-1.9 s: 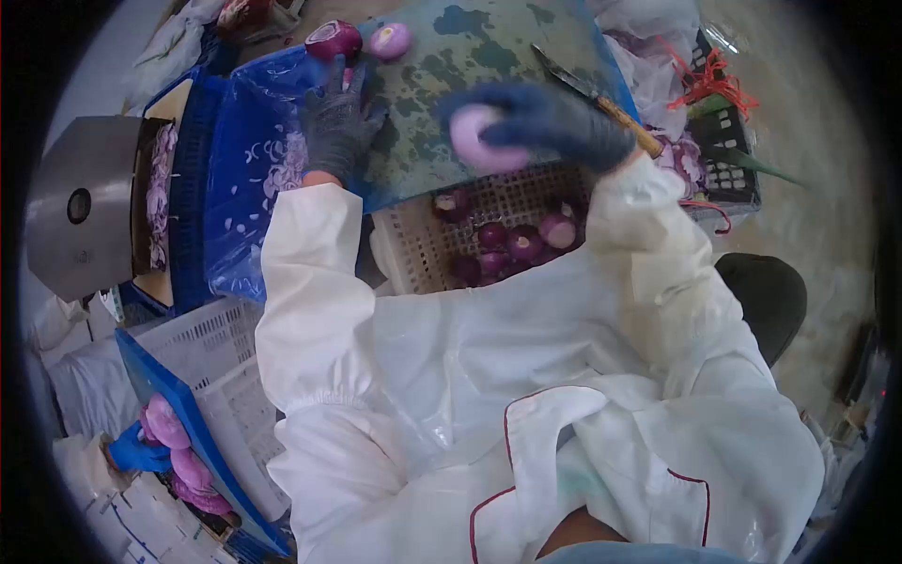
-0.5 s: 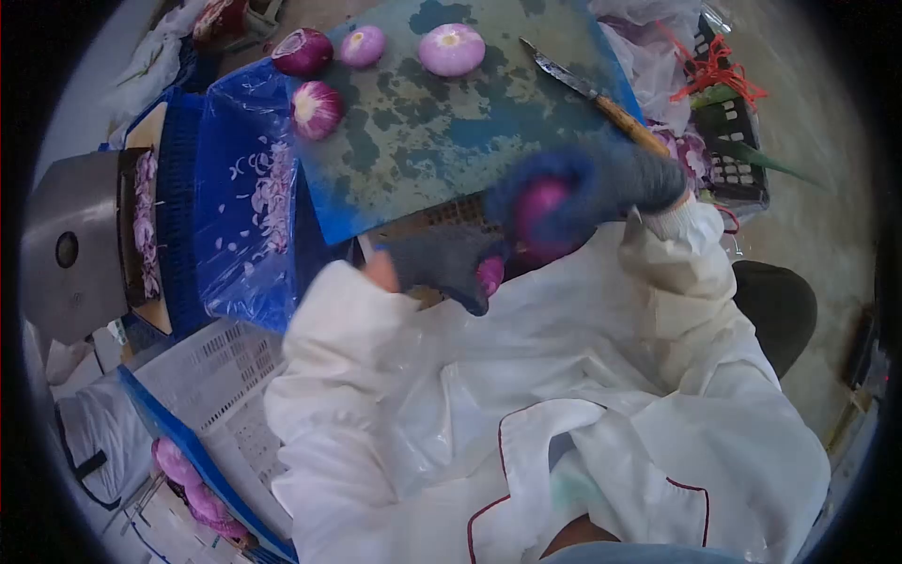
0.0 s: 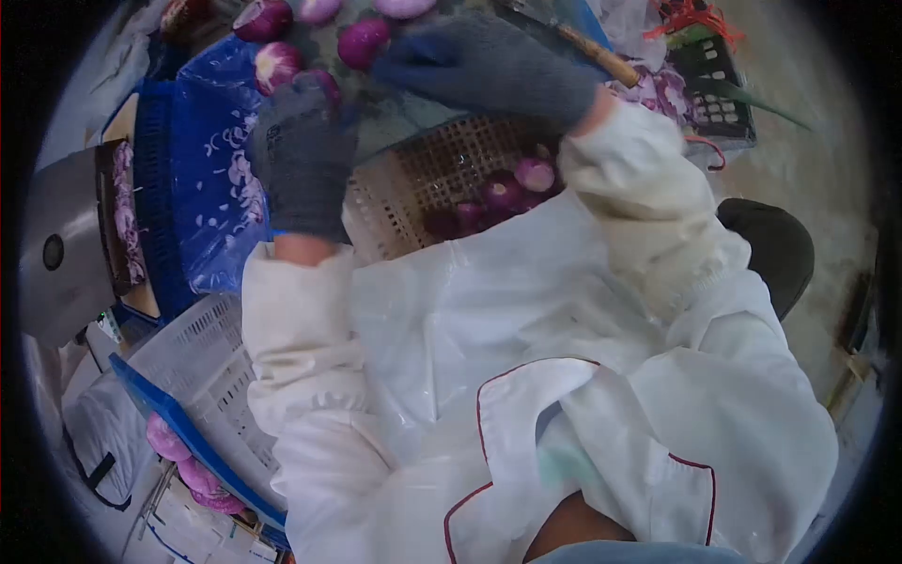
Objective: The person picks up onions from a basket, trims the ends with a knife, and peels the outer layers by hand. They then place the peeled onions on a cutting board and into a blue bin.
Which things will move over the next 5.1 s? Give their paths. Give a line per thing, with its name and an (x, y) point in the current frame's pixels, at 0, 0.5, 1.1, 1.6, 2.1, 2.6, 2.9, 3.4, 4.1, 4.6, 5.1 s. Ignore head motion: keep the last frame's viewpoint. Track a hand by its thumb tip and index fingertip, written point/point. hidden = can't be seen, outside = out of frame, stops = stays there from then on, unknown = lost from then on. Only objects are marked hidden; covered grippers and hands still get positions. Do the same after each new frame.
large red onion: (534, 175) (537, 171) (485, 167) (447, 49) stops
small red onion: hidden hidden (441, 209) (360, 64) stops
onion with exposed rings: hidden hidden hidden hidden hidden (530, 178) outside outside stops
dark red onion: hidden hidden hidden hidden hidden (484, 241) (398, 120) (375, 102) stops
small red onion: hidden hidden hidden hidden hidden hidden hidden hidden hidden (537, 152) outside
left hand: (343, 111)/(320, 93) (477, 207)/(478, 200) (441, 228)/(452, 183) (439, 171)/(440, 145) (454, 212)/(448, 212) (481, 269)/(495, 219) (420, 142)/(399, 68) (497, 226)/(497, 209) (541, 219)/(539, 206) (545, 167)/(558, 105) outside
right hand: (403, 93)/(391, 72) (483, 184)/(482, 180) (512, 211)/(456, 128) (498, 131)/(493, 115) (482, 156)/(480, 146) (514, 192)/(494, 173) outside (531, 93)/(503, 90) (525, 183)/(529, 164) outside outside

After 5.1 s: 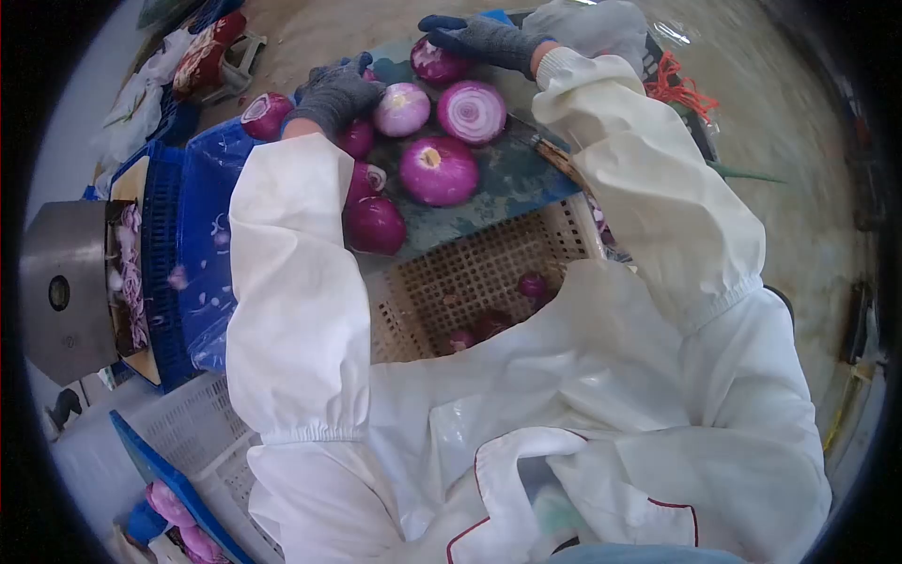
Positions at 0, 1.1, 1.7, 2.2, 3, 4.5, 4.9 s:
small red onion: hidden hidden (499, 159) (514, 173) stops
red onion with cut top: hidden hidden (369, 303) (336, 282) (329, 293) stops
left hand: (376, 88)/(363, 60) (503, 324)/(508, 313) (370, 312)/(353, 282) (327, 285)/(303, 268) (469, 341)/(466, 332) (258, 246)/(292, 218) (263, 240)/(299, 217)
right hand: (444, 47)/(426, 37) (514, 277)/(518, 270) (510, 192)/(527, 155) (518, 361)/(518, 355) (506, 330)/(509, 325) (554, 53)/(527, 62) (567, 52)/(541, 58)

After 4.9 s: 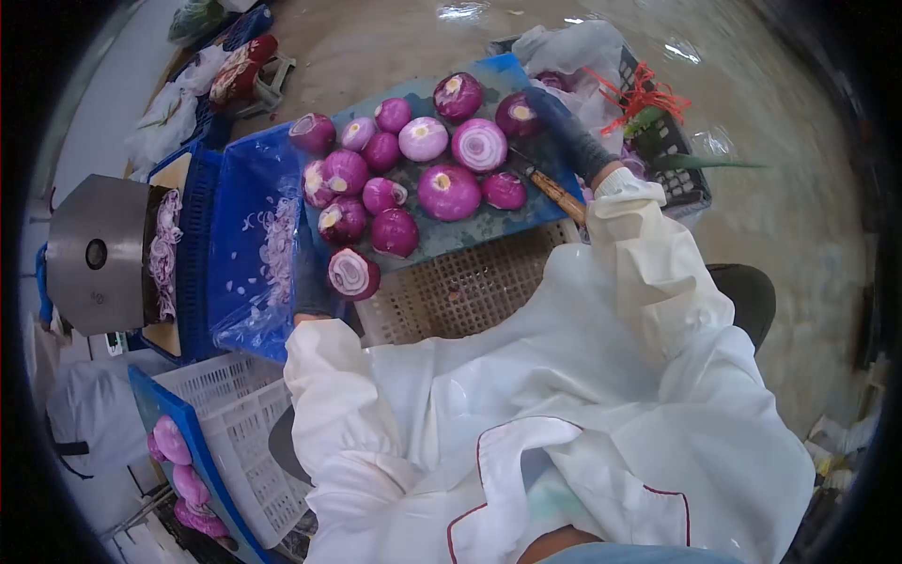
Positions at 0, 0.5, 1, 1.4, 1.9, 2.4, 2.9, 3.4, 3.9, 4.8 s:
small red onion: (505, 190) (505, 190) (505, 190) (522, 194) (529, 196) (534, 199) (519, 220) (549, 175) (534, 173) (172, 425)
wooden-handled knife: (538, 178) (538, 178) (587, 216) (576, 230) (581, 239) (587, 248) (562, 218) (576, 205) (598, 193) (625, 177)
left hand: (303, 229)/(332, 215) (328, 199)/(306, 186) (522, 212)/(507, 174) (524, 220)/(516, 194) (529, 219)/(517, 198) (545, 226)/(536, 179) (534, 235)/(525, 205) (593, 210)/(583, 173) (591, 206)/(589, 172) (167, 424)/(145, 417)
right hand: (537, 92)/(522, 96) (556, 108)/(554, 90) (616, 260)/(607, 227) (587, 268)/(593, 254) (552, 259)/(562, 246) (600, 290)/(598, 290) (572, 247)/(570, 232) (622, 252)/(624, 214) (670, 223)/(674, 198) (631, 217)/(630, 198)

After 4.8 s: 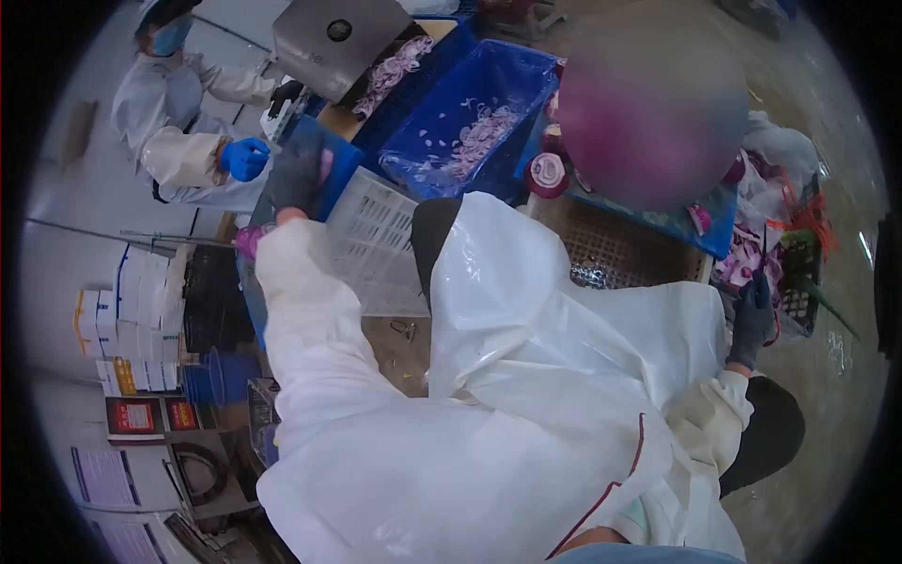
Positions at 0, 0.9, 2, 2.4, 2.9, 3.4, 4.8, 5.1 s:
onion with exposed rings: (685, 160) (685, 160) (685, 160) (685, 160) (685, 160) (685, 160) (709, 199) (710, 201)
small onion half: (699, 219) (699, 219) (734, 215) (604, 121) hidden hidden hidden hidden
wooden-handled knife: (762, 261) hidden (758, 257) (761, 257) (764, 258) (766, 258) hidden (732, 269)
left hand: (329, 154)/(312, 139) (316, 148)/(287, 147) (747, 232)/(755, 220) (626, 137)/(629, 117) (307, 133)/(292, 145) (687, 154)/(692, 131) (710, 203)/(703, 171) (708, 208)/(699, 175)
right hand: (750, 285)/(757, 273) (752, 287)/(761, 277) (759, 288)/(776, 268) (759, 297)/(777, 280) (746, 285)/(759, 267) (749, 270)/(775, 260) (697, 289)/(702, 287) (722, 285)/(722, 289)

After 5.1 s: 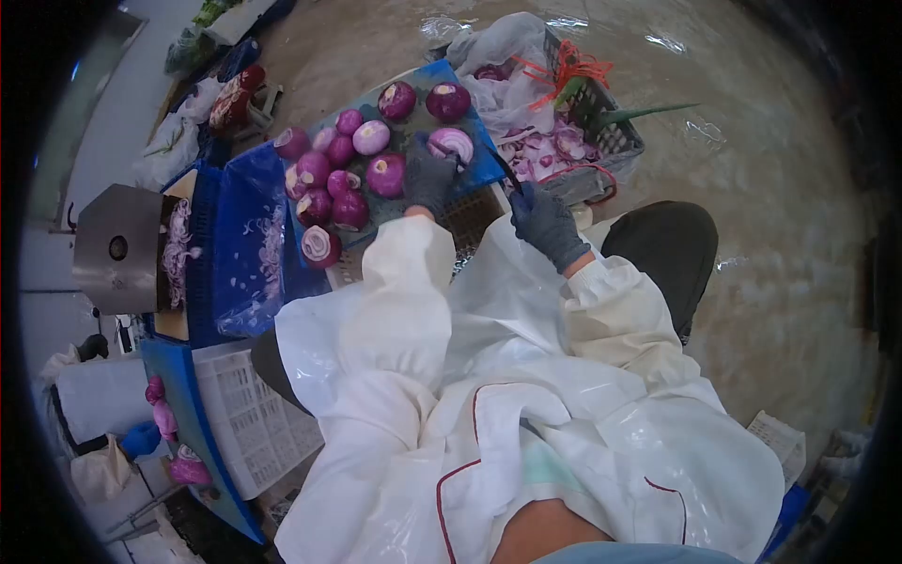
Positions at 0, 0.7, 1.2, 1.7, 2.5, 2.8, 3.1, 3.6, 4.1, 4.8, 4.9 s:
onion with exposed rings: (451, 147) (411, 164) (417, 161) (343, 184) hidden hidden hidden hidden hidden hidden hidden
large onion half: hidden (447, 159) (434, 164) (421, 169) (421, 169) (421, 169) (418, 166) (411, 159) (392, 176) (373, 181) (367, 182)
pale onion layer: hidden hidden (443, 127) (443, 127) (443, 127) (443, 127) (439, 132) (427, 160) hidden hidden hidden
wooden-handled knife: (512, 178) hidden hidden hidden hidden (486, 124) (480, 128) (467, 136) (450, 147) (478, 145) (482, 141)
left hand: (453, 153)/(428, 135) (391, 158)/(405, 140) (392, 147)/(419, 125) (323, 180)/(335, 156) (215, 265)/(198, 254) (411, 173)/(391, 146) (445, 180)/(433, 140) (418, 174)/(401, 148) (404, 173)/(391, 151) (334, 180)/(371, 152) (328, 183)/(366, 153)
right hand: (514, 198)/(519, 199) (478, 175)/(480, 159) (480, 171)/(474, 145) (497, 168)/(493, 148) (497, 175)/(499, 153) (480, 138)/(488, 130) (453, 128)/(475, 119) (430, 177)/(431, 134) (422, 169)/(422, 145) (456, 143)/(452, 135) (461, 140)/(454, 135)

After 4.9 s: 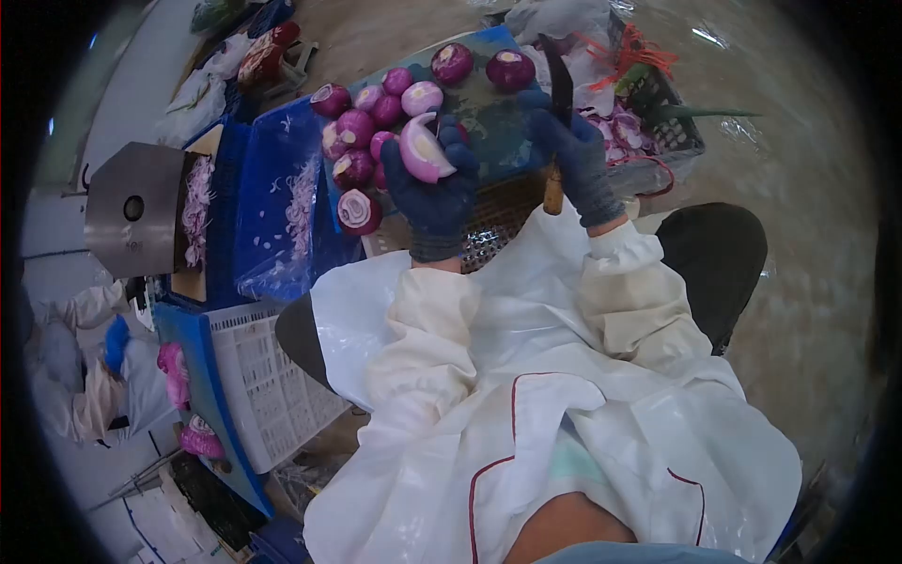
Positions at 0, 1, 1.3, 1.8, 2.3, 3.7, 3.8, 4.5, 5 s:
large onion half: (424, 148) (469, 146) (481, 140) (512, 134) (466, 129) (169, 348) (169, 347) (168, 357) (168, 357)
wooden-handled knife: (560, 120) (522, 145) (514, 151) (541, 150) hidden (583, 131) (585, 132) (581, 126) (602, 126)
left hand: (380, 146)/(427, 116) (434, 133)/(478, 116) (450, 121)/(481, 105) (523, 139)/(499, 110) (453, 122)/(465, 105) (165, 337)/(170, 346) (165, 338)/(168, 349) (358, 197)/(333, 176) (519, 68)/(505, 40)
right hand: (538, 116)/(528, 108) (497, 163)/(494, 143) (544, 170)/(528, 130) (562, 166)/(556, 123) (603, 157)/(609, 128) (588, 156)/(589, 134) (590, 156)/(590, 134) (571, 145)/(577, 121) (593, 133)/(601, 111)

